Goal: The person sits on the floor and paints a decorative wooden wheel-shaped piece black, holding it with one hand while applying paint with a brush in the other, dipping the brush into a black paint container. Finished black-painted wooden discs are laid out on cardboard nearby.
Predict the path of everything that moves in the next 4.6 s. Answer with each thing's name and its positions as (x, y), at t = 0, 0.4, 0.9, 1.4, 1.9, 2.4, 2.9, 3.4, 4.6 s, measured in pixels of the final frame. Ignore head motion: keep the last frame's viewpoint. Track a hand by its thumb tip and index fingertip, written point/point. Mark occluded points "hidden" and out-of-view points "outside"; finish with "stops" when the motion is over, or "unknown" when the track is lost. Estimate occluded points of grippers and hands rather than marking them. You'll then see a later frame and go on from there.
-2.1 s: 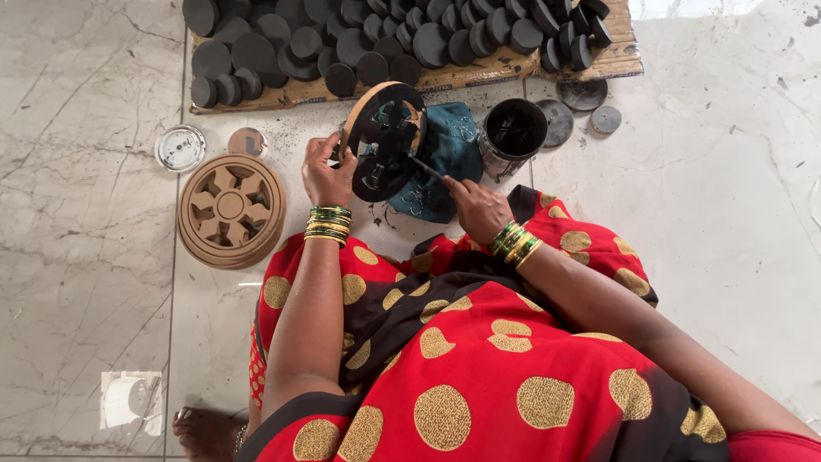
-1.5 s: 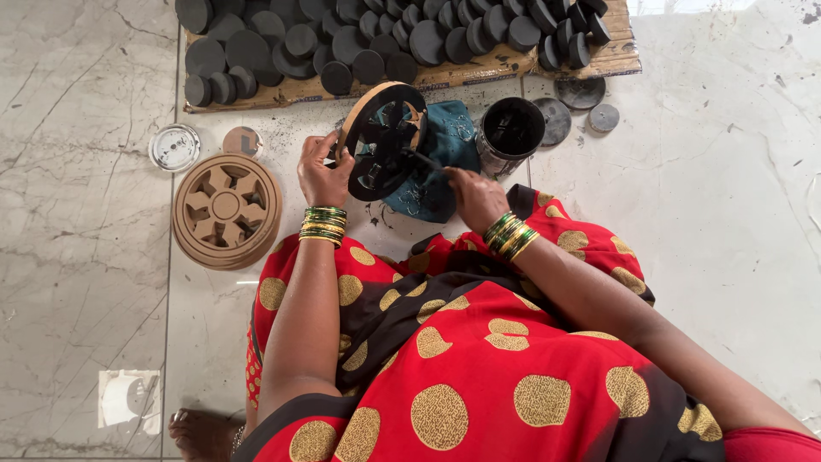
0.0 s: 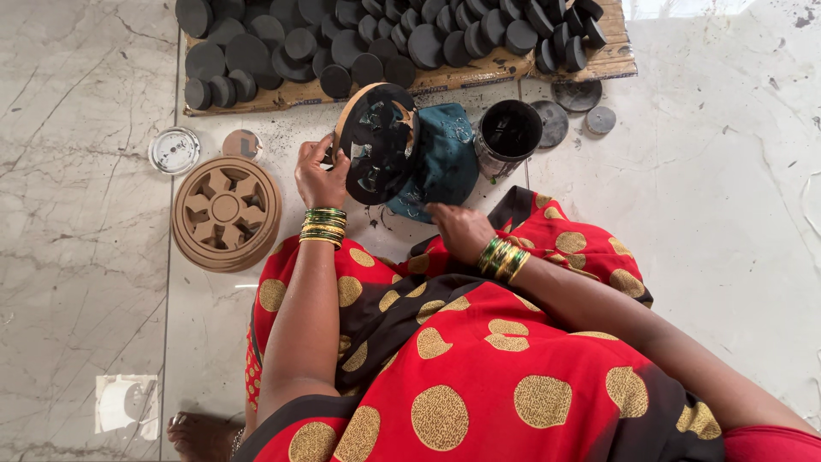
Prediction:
thin black paintbrush: (418, 201) (420, 198) (423, 195) (423, 183) (431, 171) (428, 160) (410, 174) (401, 196) (442, 141)
right hand: (432, 218)/(429, 203) (436, 213)/(435, 200) (443, 206)/(436, 193) (444, 199)/(439, 187) (451, 185)/(447, 173) (445, 181)/(442, 166) (431, 200)/(426, 183) (425, 214)/(419, 199) (456, 156)/(455, 147)

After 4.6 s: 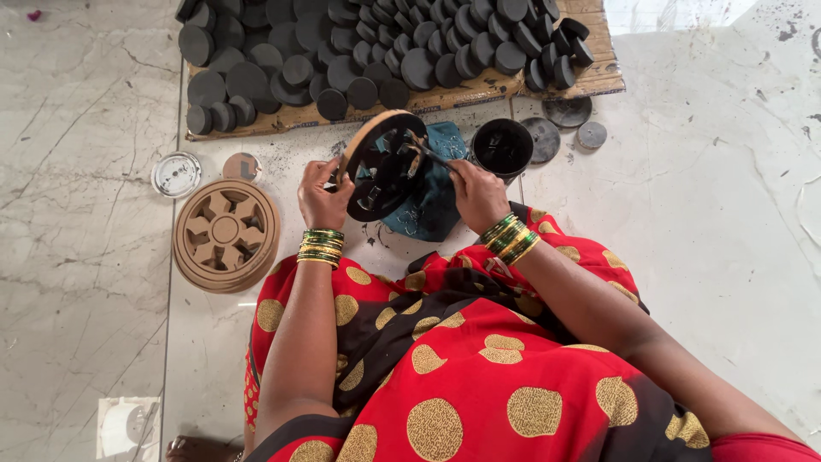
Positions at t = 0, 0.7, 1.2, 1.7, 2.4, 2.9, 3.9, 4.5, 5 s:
thin black paintbrush: (437, 158) (421, 158) (442, 151) (424, 159) (433, 157) (431, 157) (424, 168) (487, 151) (496, 156)
left hand: (347, 178)/(341, 155) (353, 178)/(345, 156) (352, 176)/(343, 155) (346, 177)/(337, 159) (348, 181)/(339, 160) (352, 202)/(344, 185) (366, 164)/(360, 154) stops
right hand: (452, 173)/(450, 164) (438, 176)/(431, 160) (454, 168)/(453, 155) (436, 175)/(434, 160) (449, 170)/(442, 165) (453, 170)/(440, 162) (452, 185)/(443, 175) (498, 158)/(494, 154) (506, 155)/(513, 157)

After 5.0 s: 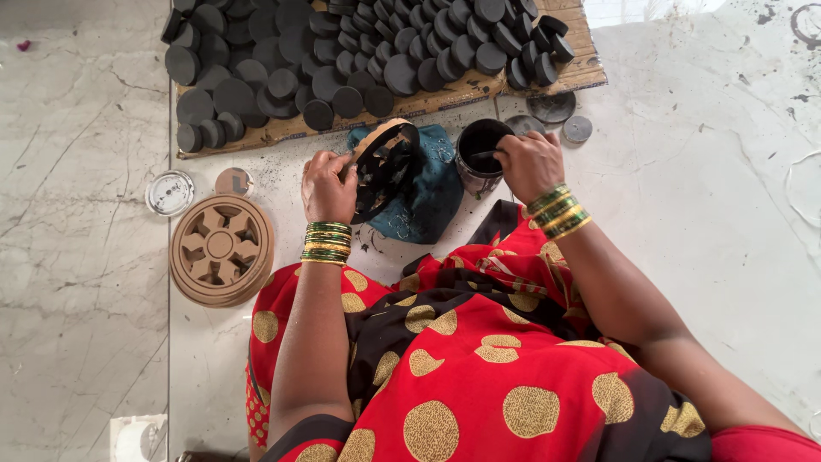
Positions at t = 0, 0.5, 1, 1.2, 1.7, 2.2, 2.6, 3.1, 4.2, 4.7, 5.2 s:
thin black paintbrush: (486, 155) (510, 147) (523, 145) (518, 142) (419, 156) (413, 171) (416, 172) (414, 179) (419, 160) (413, 161) (415, 170)
right hand: (495, 154)/(503, 155) (524, 143)/(531, 143) (563, 144)/(560, 145) (570, 152)/(562, 150) (454, 159)/(447, 155) (439, 182)/(435, 173) (440, 194)/(437, 183) (440, 197)/(437, 186) (457, 157)/(447, 160) (449, 161)/(438, 163) (452, 179)/(443, 175)

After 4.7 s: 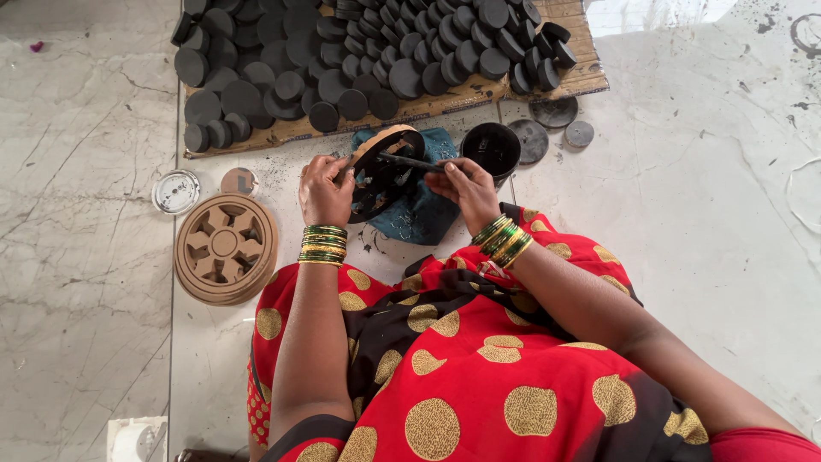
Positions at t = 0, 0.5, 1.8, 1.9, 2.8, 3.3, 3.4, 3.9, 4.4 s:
thin black paintbrush: (416, 163) (417, 172) (413, 168) (417, 168) (419, 164) (408, 182) (412, 185) (407, 191) (401, 195)
right hand: (452, 163)/(441, 166) (454, 182)/(446, 178) (437, 207)/(430, 186) (437, 206)/(429, 186) (438, 205)/(433, 185) (433, 213)/(424, 195) (435, 217)/(424, 198) (431, 221)/(426, 203) (429, 212)/(423, 201)

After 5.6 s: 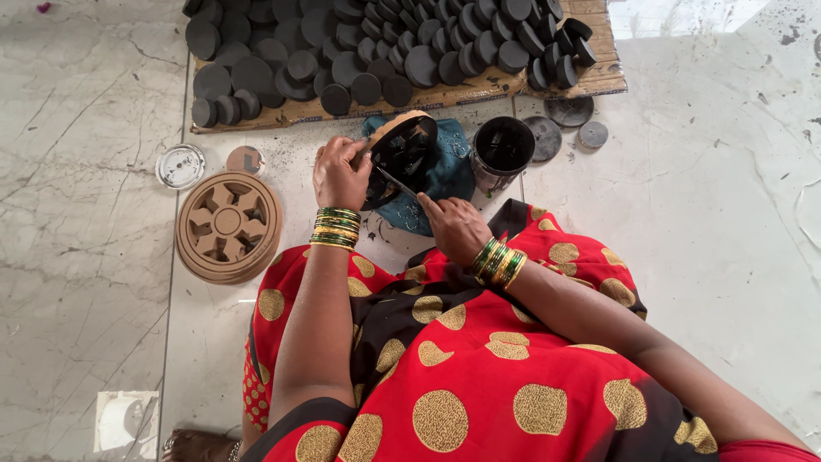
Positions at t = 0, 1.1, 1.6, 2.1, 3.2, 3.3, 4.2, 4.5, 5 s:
thin black paintbrush: (400, 185) (402, 187) (390, 196) (397, 190) (401, 205) (393, 213) (376, 202) (389, 210) (408, 200)
left hand: (368, 157)/(365, 145) (362, 153)/(358, 142) (368, 156)/(364, 143) (365, 155)/(360, 144) (350, 150)/(343, 140) (352, 151)/(344, 142) (359, 154)/(356, 142) (354, 153)/(349, 141) (368, 155)/(358, 143)
right hand: (431, 219)/(421, 192) (430, 225)/(426, 199) (413, 222)/(408, 200) (423, 225)/(420, 200) (431, 237)/(422, 210) (428, 242)/(417, 216) (399, 230)/(388, 209) (415, 237)/(404, 216) (448, 225)/(428, 200)

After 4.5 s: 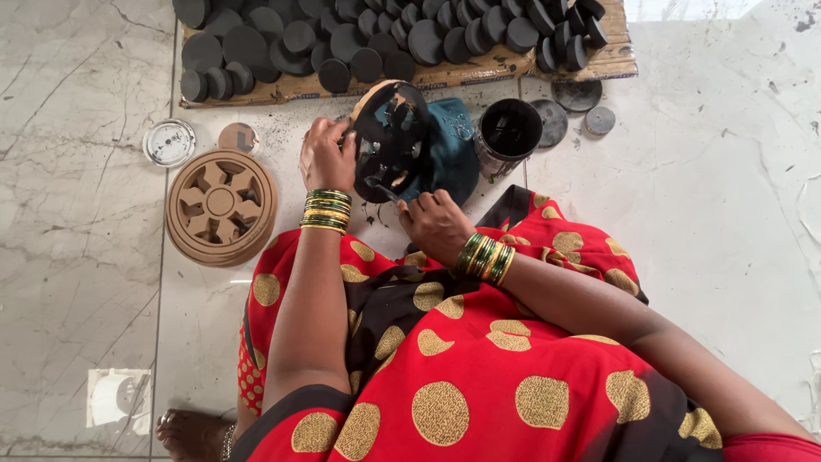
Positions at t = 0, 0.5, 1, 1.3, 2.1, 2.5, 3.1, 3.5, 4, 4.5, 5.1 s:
thin black paintbrush: (389, 194) (408, 184) (424, 182) (432, 186) (411, 191) (417, 181) (408, 194) stops
left hand: (353, 134)/(348, 122) (367, 136)/(357, 123) (373, 135)/(365, 122) (367, 136)/(354, 120) (375, 138)/(366, 122) (374, 139)/(363, 122) (371, 139)/(360, 122) (373, 138)/(363, 122) (376, 137)/(365, 121) (376, 136)/(365, 121) (370, 137)/(358, 121)
right hand: (414, 222)/(403, 201) (448, 211)/(429, 185) (453, 201)/(446, 185) (453, 204)/(451, 192) (433, 199)/(432, 192) (436, 205)/(431, 190) (427, 209)/(422, 193) (425, 217)/(421, 197) (430, 224)/(422, 202) (433, 221)/(424, 200) (431, 206)/(427, 195)

